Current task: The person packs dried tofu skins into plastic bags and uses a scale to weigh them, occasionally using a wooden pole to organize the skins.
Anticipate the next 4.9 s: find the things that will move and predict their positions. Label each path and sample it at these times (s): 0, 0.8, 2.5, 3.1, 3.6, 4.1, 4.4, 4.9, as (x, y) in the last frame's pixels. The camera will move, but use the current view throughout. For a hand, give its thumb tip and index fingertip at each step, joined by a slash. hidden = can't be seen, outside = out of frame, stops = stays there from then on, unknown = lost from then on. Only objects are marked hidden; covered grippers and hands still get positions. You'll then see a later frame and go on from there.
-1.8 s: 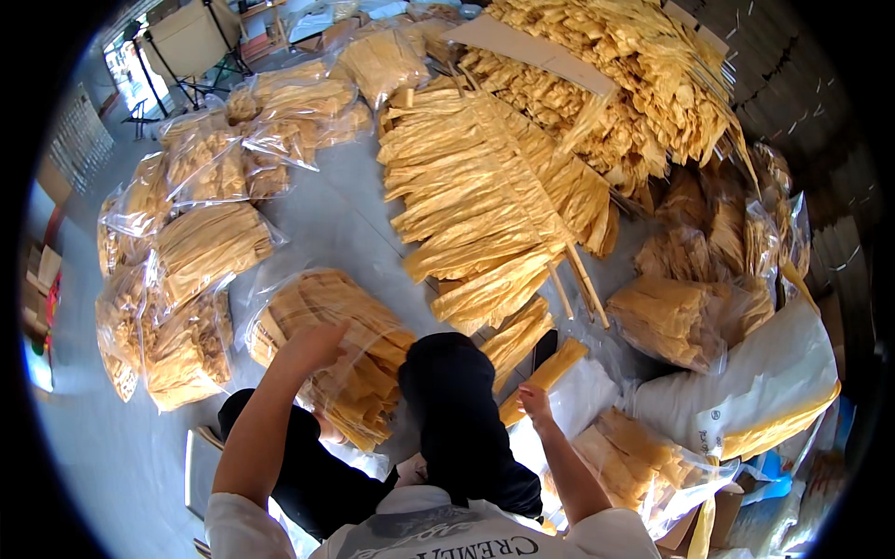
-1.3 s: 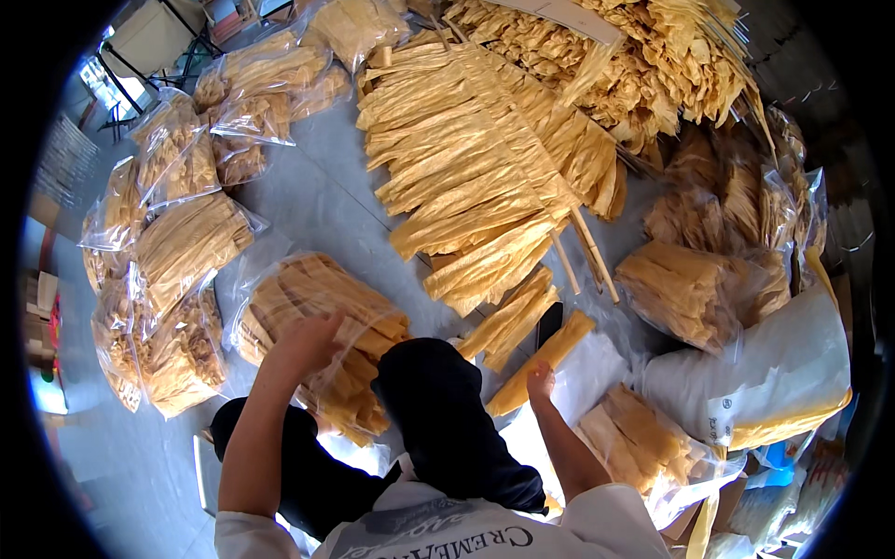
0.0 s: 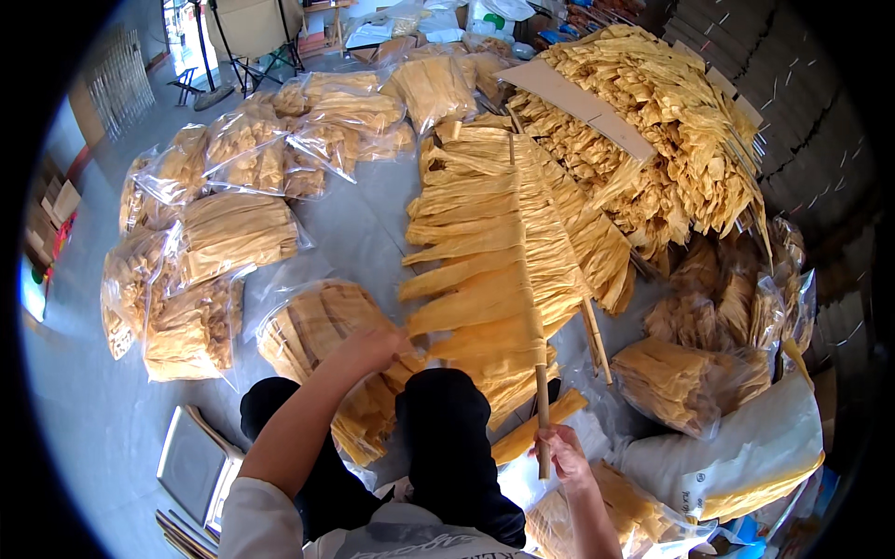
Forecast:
wooden pole: (529, 291) (528, 360) (155, 494) (198, 481) (94, 500) hidden hidden outside
folded bunch of dried tofu skins: (489, 356) (505, 381) (494, 308) (492, 306) (491, 314) stops
left hand: (393, 359)/(398, 336) (561, 473)/(600, 458) unknown
right hand: (543, 430)/(538, 439) (603, 491)/(586, 522) (478, 322)/(503, 301) (465, 324)/(492, 300) (480, 321)/(504, 304) (491, 306)/(513, 293) (499, 300)/(518, 288) (532, 293)/(543, 285)

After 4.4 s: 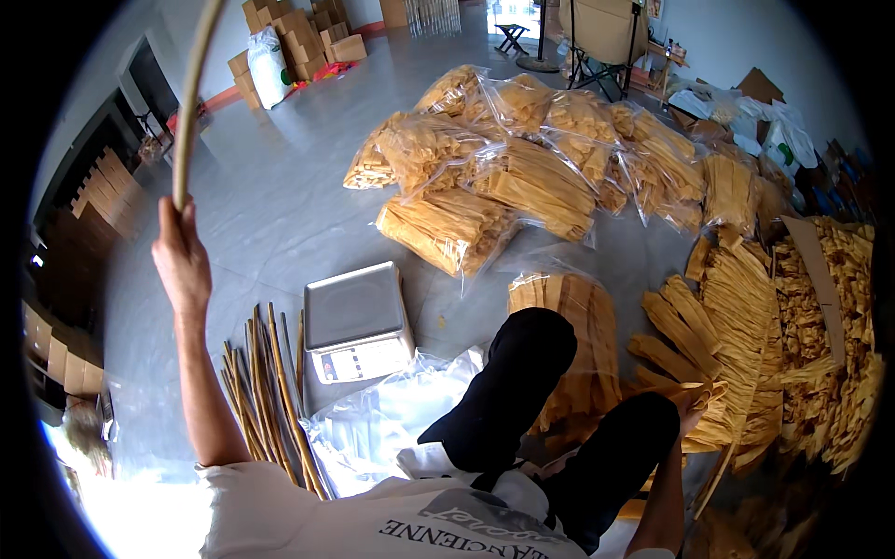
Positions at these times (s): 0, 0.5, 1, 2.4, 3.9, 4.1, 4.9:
wooden pole: (187, 119) (265, 391) (282, 399) (324, 450) (292, 415) stops
folded bunch of dried tofu skins: (671, 395) (669, 398) (687, 400) (709, 384) (681, 390) (681, 396) (687, 406)
left hand: (189, 212)/(191, 210) (270, 431)/(258, 425) (333, 364)/(309, 336) (325, 483)/(311, 486) (396, 400)/(398, 389) (396, 401)/(398, 389) (402, 403)/(404, 393)
right hand: (689, 394)/(704, 395) (712, 405)/(719, 407) (745, 387)/(751, 390) (777, 356)/(782, 361) (744, 362)/(759, 361) (745, 370)/(758, 371) (752, 387)/(763, 389)

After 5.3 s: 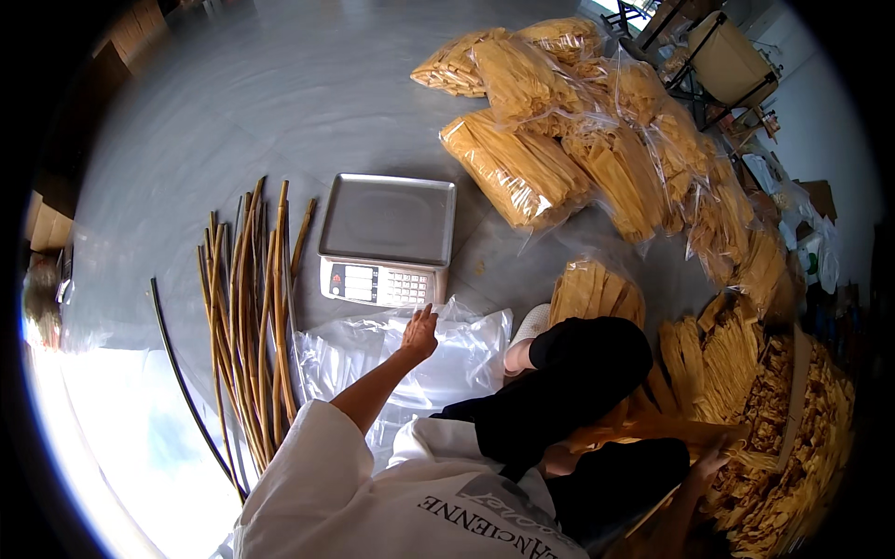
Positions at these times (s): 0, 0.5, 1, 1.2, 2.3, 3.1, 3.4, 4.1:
clear plastic bag of tofu skins: (596, 296) (596, 296) (596, 296) (596, 296) (594, 336) (588, 328) (591, 322) (588, 333)
folded bunch of dried tofu skins: (664, 429) (687, 417) (675, 436) (666, 444) (639, 465) (590, 415) (572, 373) (576, 385)
left hand: (428, 333)/(433, 320) (499, 324)/(508, 295) (673, 410)/(693, 329) (658, 452)/(678, 420) (614, 369)/(619, 361) (601, 358)/(597, 352) (594, 357)/(593, 351) (597, 363)/(597, 358)
right hand: (726, 434)/(732, 441) (738, 428)/(750, 428) (723, 435)/(731, 421) (713, 433)/(715, 416) (638, 459)/(644, 448) (584, 411)/(587, 401) (570, 363)/(582, 356) (551, 418)/(570, 413)

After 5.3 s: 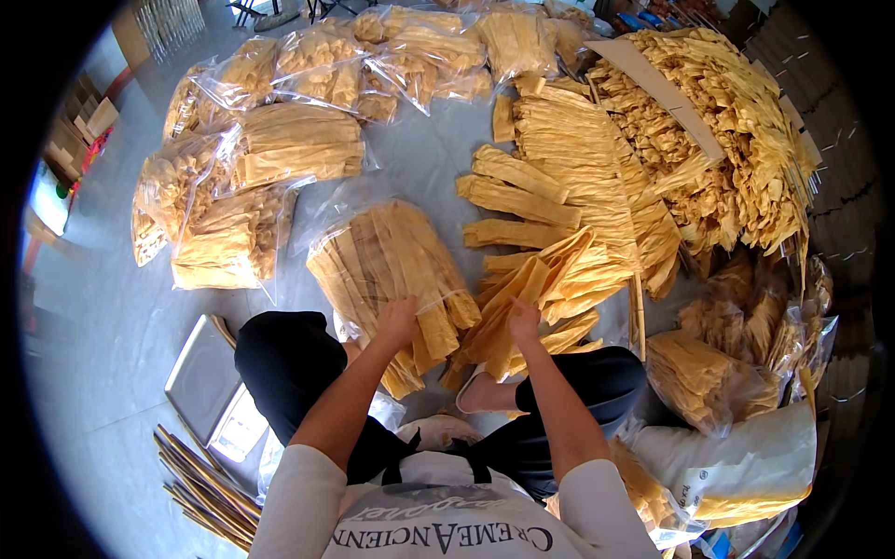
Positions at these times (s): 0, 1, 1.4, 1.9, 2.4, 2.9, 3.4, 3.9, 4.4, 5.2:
folded bunch of dried tofu skins: (506, 310) (520, 299) (511, 299) (511, 309) (510, 304) (525, 292) (523, 300) (500, 295) (483, 305) (497, 313)
left hand: (413, 318)/(413, 307) (431, 255)/(437, 233) (449, 258)/(448, 242) (458, 269)/(460, 251) (453, 271)/(454, 254) (478, 282)/(487, 242) (512, 299)/(535, 264) (483, 230)/(492, 212) (474, 215)/(482, 199) (501, 224)/(535, 249)
right hand: (514, 313)/(512, 295) (508, 321)/(528, 300) (509, 308)/(544, 287) (514, 305)/(540, 301) (517, 307)/(537, 301) (538, 312)/(561, 291) (540, 310)/(554, 284) (557, 312)/(557, 318) (547, 326)/(551, 331) (544, 302)/(536, 287)

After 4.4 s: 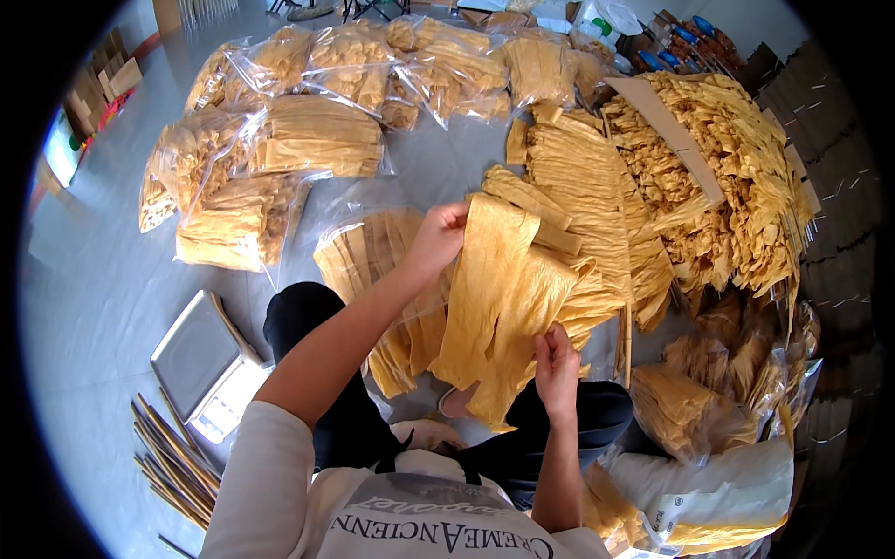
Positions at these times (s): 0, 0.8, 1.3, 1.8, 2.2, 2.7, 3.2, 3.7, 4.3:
folded bunch of dried tofu skins: (501, 300) (521, 314) (535, 322) (532, 319) (495, 303) (485, 321) (480, 290) (477, 289) (513, 265)
left hand: (486, 227)/(496, 213) (512, 238)/(539, 265) (535, 342)/(546, 275) (538, 339)/(548, 256) (512, 252)/(501, 236) (514, 279)/(507, 283) (497, 247)/(496, 255) (487, 242)/(487, 249) (519, 282)/(520, 273)
right hand: (542, 339)/(545, 345) (541, 317)/(535, 302) (545, 299)/(540, 285) (542, 310)/(536, 296) (523, 313)/(504, 299) (485, 336)/(502, 310) (511, 324)/(521, 305) (487, 338)/(500, 314) (504, 324)/(523, 296)

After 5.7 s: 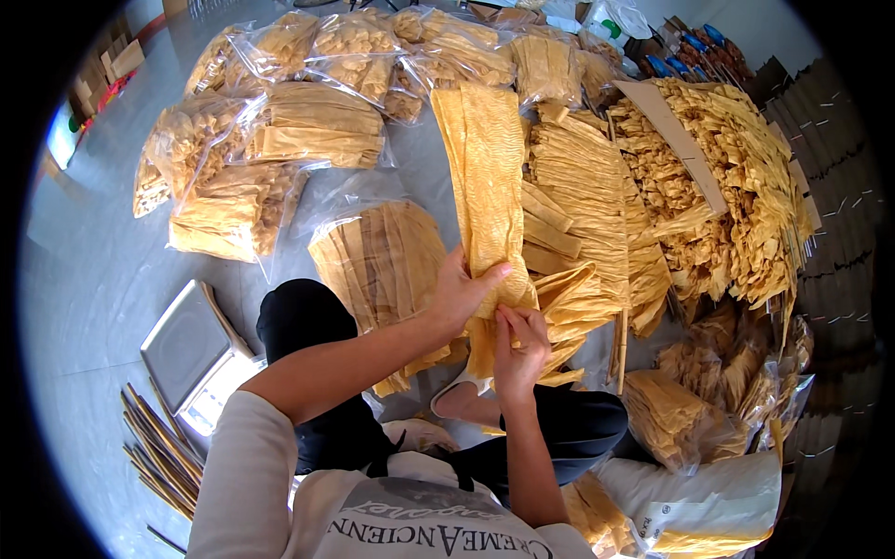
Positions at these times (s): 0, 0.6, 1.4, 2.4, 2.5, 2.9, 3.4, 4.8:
folded bunch of dried tofu skins: (489, 224) (498, 224) (485, 223) (492, 229) (511, 255) (532, 328) (481, 381) (408, 310)
left hand: (508, 266)/(503, 251) (507, 268)/(499, 248) (502, 253)/(493, 235) (506, 263)/(499, 243) (519, 295)/(517, 268) (499, 327)/(503, 303) (395, 324)/(400, 313) (419, 318)/(416, 307)
right hand: (504, 317)/(505, 308) (499, 312)/(503, 311) (512, 314)/(515, 317) (541, 346)/(545, 327) (548, 339)/(559, 314) (525, 380)/(538, 356) (510, 432)/(509, 400) (422, 325)/(438, 310)

